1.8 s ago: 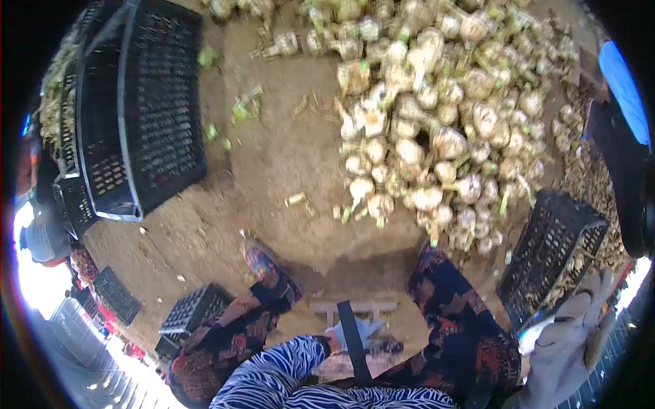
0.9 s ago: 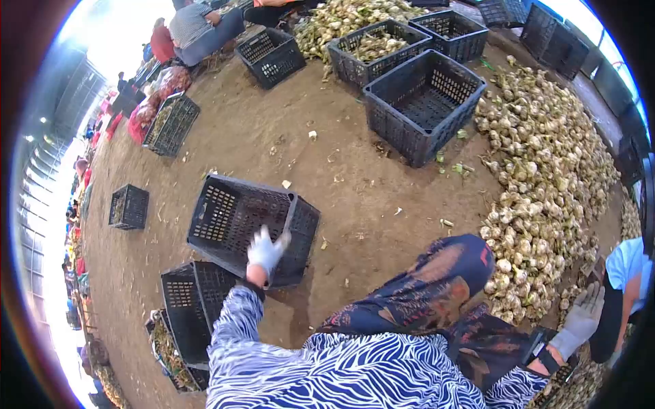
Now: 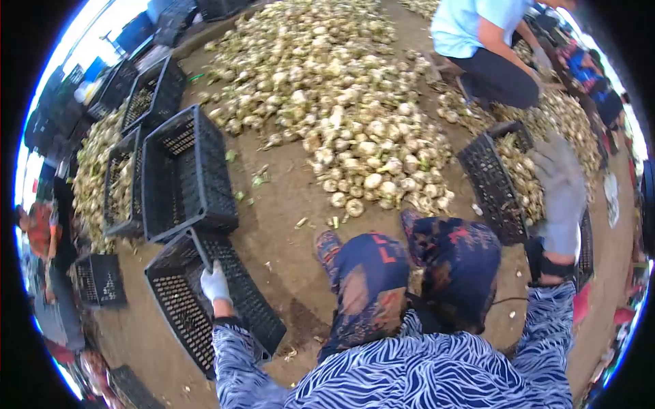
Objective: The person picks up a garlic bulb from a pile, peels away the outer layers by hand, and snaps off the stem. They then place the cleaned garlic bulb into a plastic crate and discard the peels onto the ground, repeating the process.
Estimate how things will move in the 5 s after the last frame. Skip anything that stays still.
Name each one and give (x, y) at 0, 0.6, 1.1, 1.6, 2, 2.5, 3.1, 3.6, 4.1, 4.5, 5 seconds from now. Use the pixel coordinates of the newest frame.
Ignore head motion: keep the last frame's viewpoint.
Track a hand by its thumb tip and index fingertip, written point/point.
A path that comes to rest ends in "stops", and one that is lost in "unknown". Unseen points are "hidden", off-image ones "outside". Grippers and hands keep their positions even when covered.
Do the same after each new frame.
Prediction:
black plastic crate: (212, 302) (216, 256) stops
garlic bulb with green stem: hidden (396, 182) (385, 171) (371, 149) (365, 149) (360, 162) (349, 159) (346, 171) (356, 173) (357, 176) (347, 179)
left hand: (216, 259)/(215, 266) (224, 218)/(214, 220) (371, 189)/(362, 170) (379, 166)/(362, 151) (370, 165)/(362, 141) (361, 168)/(353, 154) (336, 157)/(352, 164) (352, 180)/(349, 175) (362, 190)/(355, 177) (362, 194)/(360, 183) (352, 188)/(348, 174)
right hand: (565, 156)/(551, 132) (430, 176)/(429, 169) (383, 172)/(382, 170) (380, 145)/(372, 150) (375, 151)/(369, 151) (379, 165)/(375, 158) (365, 165)/(358, 167) (385, 200)/(377, 188) (364, 173)/(360, 169) (365, 175)/(363, 172) (377, 203)/(374, 199)

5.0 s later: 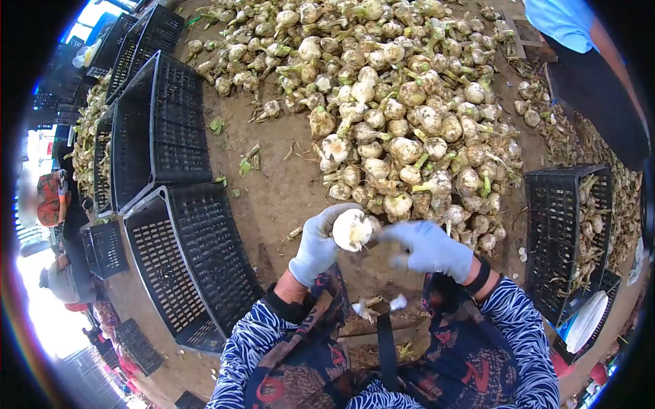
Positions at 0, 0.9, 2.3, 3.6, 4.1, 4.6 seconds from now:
garlic bulb with pale stem: hidden hidden (427, 191) (365, 207) (371, 205) (367, 201)
left hand: (361, 237)/(359, 210) (363, 226)/(355, 204) (337, 230)/(328, 183) (350, 186)/(387, 191) (364, 199)/(365, 186) (361, 197)/(355, 179)
right hand: (397, 260)/(395, 244) (376, 231)/(381, 219) (425, 186)/(427, 172) (401, 207)/(388, 202) (381, 198)/(382, 187) (399, 202)/(384, 185)

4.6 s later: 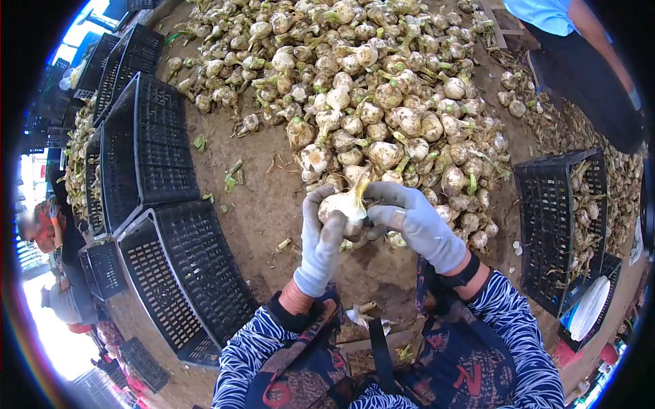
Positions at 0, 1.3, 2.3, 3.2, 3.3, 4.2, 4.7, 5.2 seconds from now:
garlic bulb with pale stem: (343, 213) (346, 217) (342, 226) (320, 216) (311, 216) (326, 226) (328, 211) (334, 220)
left hand: (336, 209)/(331, 190) (324, 206)/(345, 203) (324, 210)/(336, 205) (299, 211)/(327, 198) (289, 209)/(320, 196) (307, 214)/(329, 200) (341, 228)/(318, 186) (350, 246)/(333, 195)
right hand: (374, 212)/(360, 195) (387, 191)/(388, 182) (360, 206)/(361, 203) (354, 256)/(342, 251) (370, 241)/(352, 238) (340, 217)/(344, 214) (339, 224)/(345, 194) (354, 213)/(350, 203)

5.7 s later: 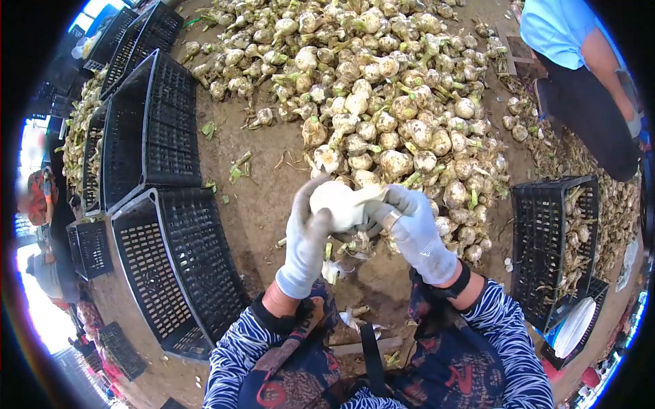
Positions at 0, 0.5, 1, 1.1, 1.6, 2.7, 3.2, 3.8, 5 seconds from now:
garlic bulb with pale stem: (336, 206) (339, 225) (313, 339) (296, 360) outside (323, 379) (337, 372) (334, 374) (252, 313)
left hand: (320, 205)/(325, 178) (312, 207)/(345, 210) outside/(320, 400) unknown
right hand: (367, 211)/(360, 209) (374, 230)/(362, 232) outside/(440, 312) unknown

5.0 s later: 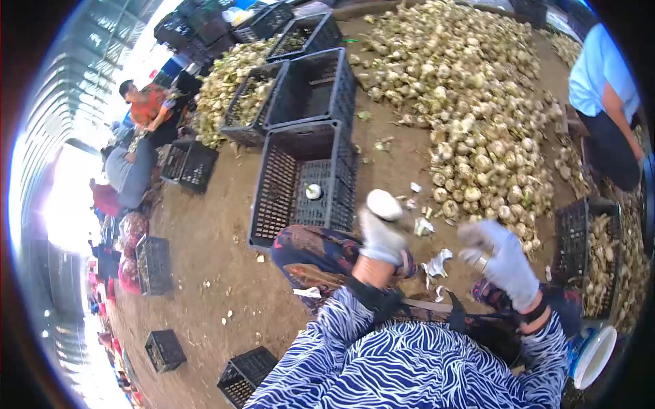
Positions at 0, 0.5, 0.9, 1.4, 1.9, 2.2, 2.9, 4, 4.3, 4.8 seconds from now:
garlic bulb with pale stem: (384, 204) (359, 196) (340, 190) (318, 183) stops
garlic bulb with stem: hidden hidden (479, 184) (495, 228) (471, 230) (472, 238) (460, 233) (460, 229) (442, 232) (424, 215)
left hand: (367, 201)/(384, 200) (461, 186)/(459, 181) (482, 190)/(460, 175) (482, 238)/(486, 211) (473, 242)/(464, 201) (476, 249)/(471, 215) (438, 218)/(464, 223) (449, 227)/(455, 215) (427, 211)/(450, 215) (411, 207)/(434, 204)
right hand: (464, 259)/(468, 236) (601, 182)/(593, 171) (599, 197)/(593, 188) (496, 215)/(495, 215) (496, 237)/(486, 218) (482, 239)/(479, 227) (483, 247)/(481, 239) (464, 244)/(465, 241) (487, 242)/(487, 237) (442, 262)/(441, 255)

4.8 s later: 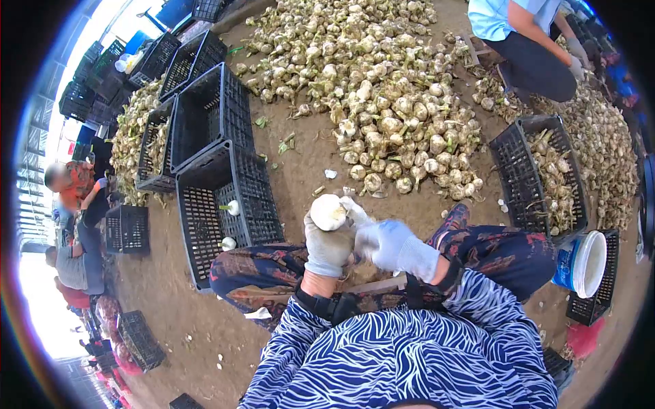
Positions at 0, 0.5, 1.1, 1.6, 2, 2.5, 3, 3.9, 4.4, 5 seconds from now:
garlic bulb with stem: (327, 212) (317, 209) (301, 206) (227, 226) stops
garlic bulb with stem: hidden hidden (375, 181) (375, 181) (393, 167) (411, 179) (412, 177) (386, 212) (382, 202) (361, 234)
left hand: (315, 206)/(338, 194) (304, 201)/(328, 185) (286, 198)/(309, 179) (344, 165)/(348, 167) (395, 174)/(387, 162) (409, 185)/(413, 178) (412, 182)/(402, 167) (401, 224)/(378, 193) (355, 203)/(371, 199) (367, 242)/(368, 204)
right hand: (365, 252)/(363, 245) (361, 258)/(359, 253) (351, 244)/(343, 234) (534, 110)/(525, 95) (538, 119)/(526, 112) (434, 169)/(437, 157) (427, 180)/(416, 168) (406, 204)/(396, 189) (398, 215)/(392, 208) (408, 196)/(397, 189)

